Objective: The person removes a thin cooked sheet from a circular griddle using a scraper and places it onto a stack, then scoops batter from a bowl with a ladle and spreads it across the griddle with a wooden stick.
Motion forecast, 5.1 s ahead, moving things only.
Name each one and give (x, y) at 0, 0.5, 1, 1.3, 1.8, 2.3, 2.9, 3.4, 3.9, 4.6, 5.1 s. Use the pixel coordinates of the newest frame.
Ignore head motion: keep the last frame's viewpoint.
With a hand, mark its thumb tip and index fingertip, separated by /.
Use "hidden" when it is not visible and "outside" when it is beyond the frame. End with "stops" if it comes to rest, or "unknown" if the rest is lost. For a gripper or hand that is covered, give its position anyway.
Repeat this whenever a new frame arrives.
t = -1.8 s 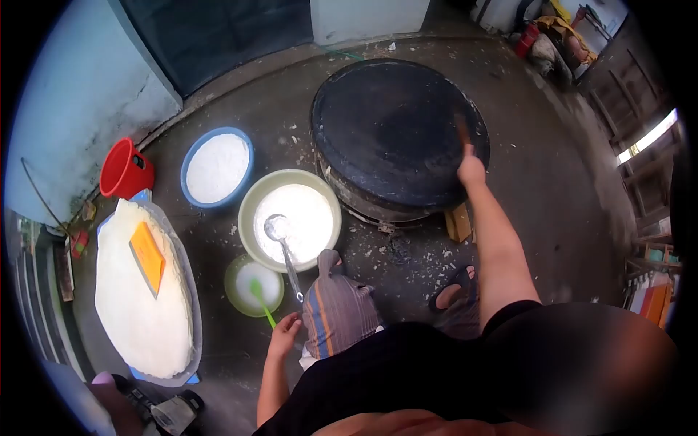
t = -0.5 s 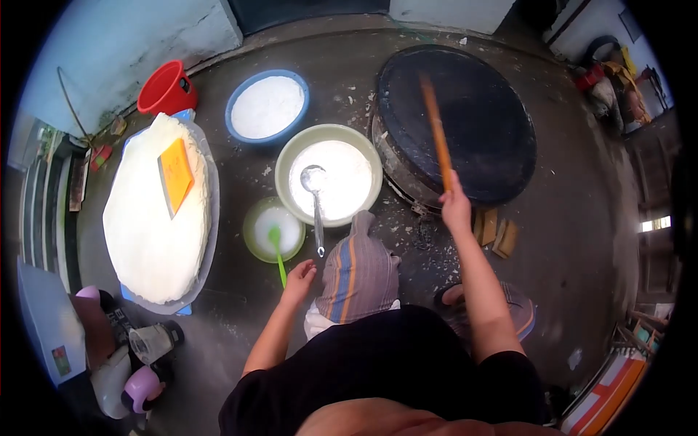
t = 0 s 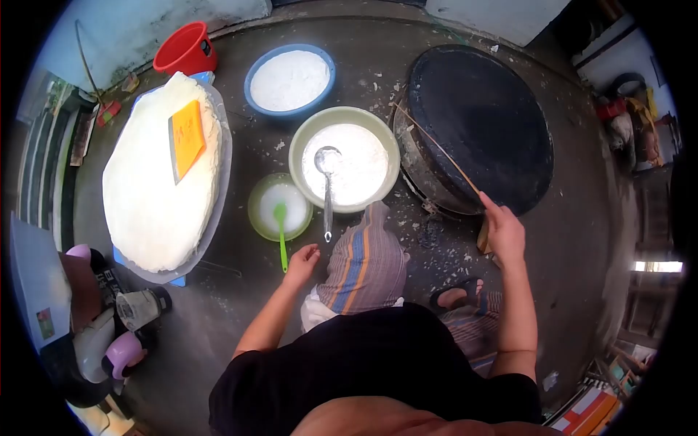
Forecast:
long flat wooden stick: (445, 154) (464, 138) (456, 143) (456, 91) (334, 193) (315, 204) (314, 200) (388, 185) (442, 190) (441, 206) (442, 206)
metal ladle: (328, 185) (328, 185) (328, 185) (328, 185) (328, 185) (328, 185) (328, 185) (330, 183) (334, 196) (333, 159) (337, 194)
green plastic spoon: (282, 234) (282, 234) (282, 234) (282, 234) (278, 224) (290, 217) stops
left hand: (319, 252)/(317, 246) (319, 255)/(317, 249) (313, 257)/(311, 252) (311, 256)/(310, 251) (290, 244)/(279, 236) (290, 241)/(294, 245) (285, 240)/(289, 245) (323, 196)/(338, 204) (319, 217)/(316, 218) (336, 184)/(332, 188) (333, 210)/(332, 213)
right hand: (490, 213)/(486, 195) (520, 159)/(507, 147) (515, 164)/(502, 155) (521, 132)/(502, 112) (384, 206)/(373, 189) (346, 204)/(347, 208) (357, 206)/(353, 194) (442, 235)/(447, 230) (474, 257)/(477, 254) (477, 267)/(482, 263) (478, 268)/(482, 262)

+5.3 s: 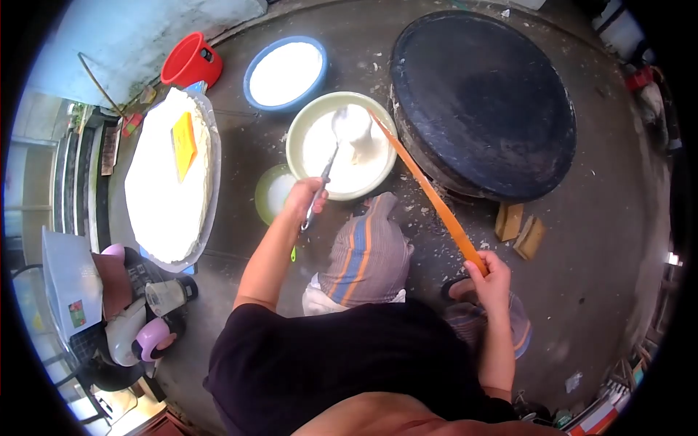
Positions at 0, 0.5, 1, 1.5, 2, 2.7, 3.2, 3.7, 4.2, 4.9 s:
long flat wooden stick: (430, 192) (430, 192) (434, 185) (438, 180) (442, 183) (444, 185) (435, 179) (440, 180) (439, 179) (436, 185)
metal ladle: (329, 162) (337, 178) (348, 181) (313, 167) (322, 191) (335, 178) (306, 187) (299, 162) (304, 169) (320, 193)
left hand: (325, 187)/(332, 190) (318, 200)/(318, 200) (336, 195)/(343, 200) (296, 198)/(306, 198) (314, 210)/(322, 213) (324, 195)/(335, 197) (290, 221)/(301, 220) (278, 205)/(295, 200) (286, 207)/(300, 203) (310, 215)/(319, 218)

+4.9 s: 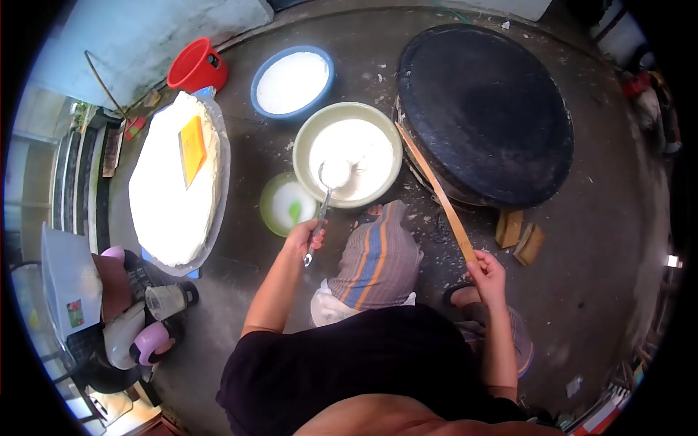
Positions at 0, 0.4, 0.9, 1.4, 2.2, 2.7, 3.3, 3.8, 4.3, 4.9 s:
long flat wooden stick: (441, 193) (441, 174) (477, 144) (464, 106) (457, 118) (444, 93) (447, 84) (480, 69) (463, 61) (477, 65)
metal ladle: (326, 201) (315, 162) (394, 74) (420, 87) (426, 37) (388, 51) (344, 167) stops
left hand: (317, 221)/(326, 224) (297, 200)/(312, 198) (377, 101)/(390, 107) (424, 110)/(430, 107) (419, 52)/(428, 53) (372, 72)/(392, 70) (336, 186)/(349, 181) stops
right hand: (470, 264)/(471, 253) (473, 247)/(475, 235) (499, 216)/(500, 205) (494, 163)/(496, 140) (498, 171)/(492, 148) (474, 138)/(472, 118) (477, 132)/(475, 115) (495, 107)/(497, 92) (484, 106)/(484, 89) (492, 110)/(494, 92)

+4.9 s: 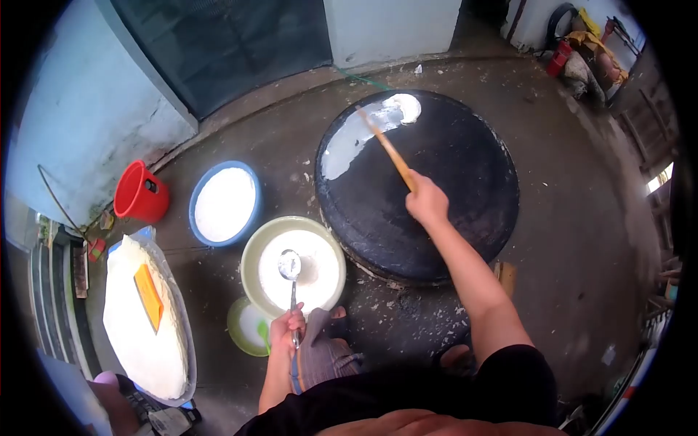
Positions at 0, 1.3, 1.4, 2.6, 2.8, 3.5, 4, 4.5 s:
long flat wooden stick: (389, 149) (455, 154) (433, 145) (477, 152) (474, 153) (439, 164) (430, 178) (421, 189)
left hand: (289, 308)/(301, 303) (286, 309)/(295, 305) (286, 309)/(296, 304) (282, 319)/(298, 310) (286, 316)/(299, 307) (287, 320)/(303, 313) (284, 323)/(299, 315) (282, 324)/(298, 317)
right hand: (416, 192)/(415, 170) (455, 200)/(463, 178) (439, 193)/(446, 173) (496, 177)/(487, 172) (487, 178)/(482, 171) (457, 187)/(454, 180) (455, 202)/(451, 195) (443, 216)/(438, 207)

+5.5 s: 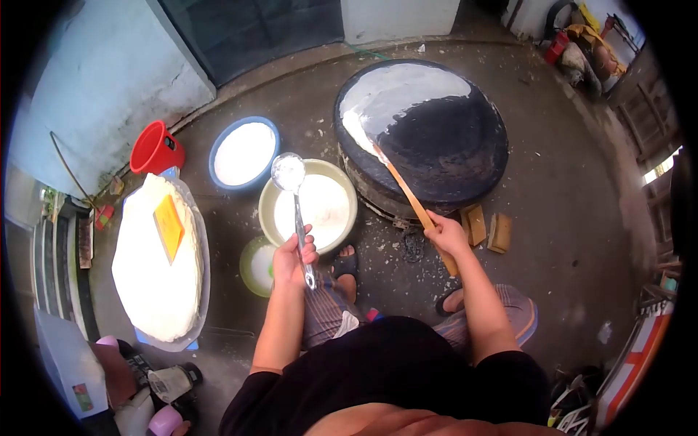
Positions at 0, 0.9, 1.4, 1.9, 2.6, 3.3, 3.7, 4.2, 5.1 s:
long flat wooden stick: (412, 199) (354, 167) (374, 198) (367, 197) (406, 210) (468, 188) (485, 179) (484, 173) (508, 144)
metal ladle: hidden (286, 214) (284, 220) (289, 219) (299, 216) (308, 214) (320, 207) (339, 200) (341, 187)
right hand: (429, 229)/(429, 215) (348, 193)/(356, 166) (364, 224)/(380, 197) (366, 230)/(375, 201) (414, 244)/(419, 215) (469, 226)/(474, 210) (490, 215)/(493, 201) (506, 207)/(503, 191) (524, 163)/(518, 151)

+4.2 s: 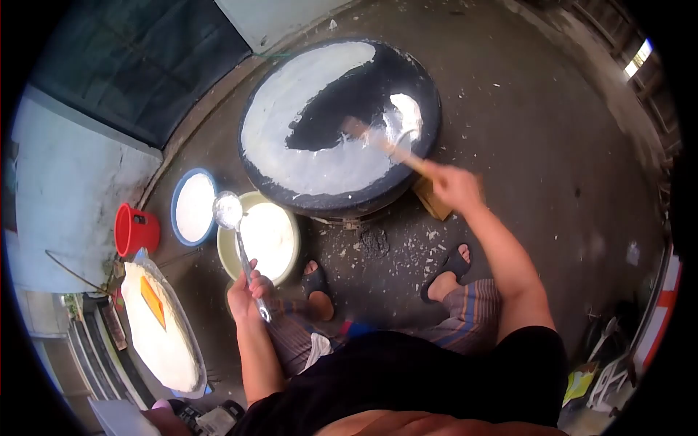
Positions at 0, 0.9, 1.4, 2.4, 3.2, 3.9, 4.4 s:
long flat wooden stick: (398, 152) (435, 96) (444, 75) (376, 87) (395, 100) (362, 113) (341, 116)
metal ladle: (241, 249) (245, 232) (244, 227) (236, 241) (230, 253) stops
left hand: (242, 271)/(253, 261) (242, 253)/(254, 243) (241, 251)/(253, 241) (234, 265)/(246, 255) (230, 275)/(241, 265) (230, 278)/(241, 268) unknown
right hand: (442, 181)/(431, 164) (464, 109)/(450, 98) (474, 90)/(458, 75) (402, 103)/(394, 99) (400, 122)/(398, 118) (390, 131)/(386, 125) (388, 152)/(374, 130)

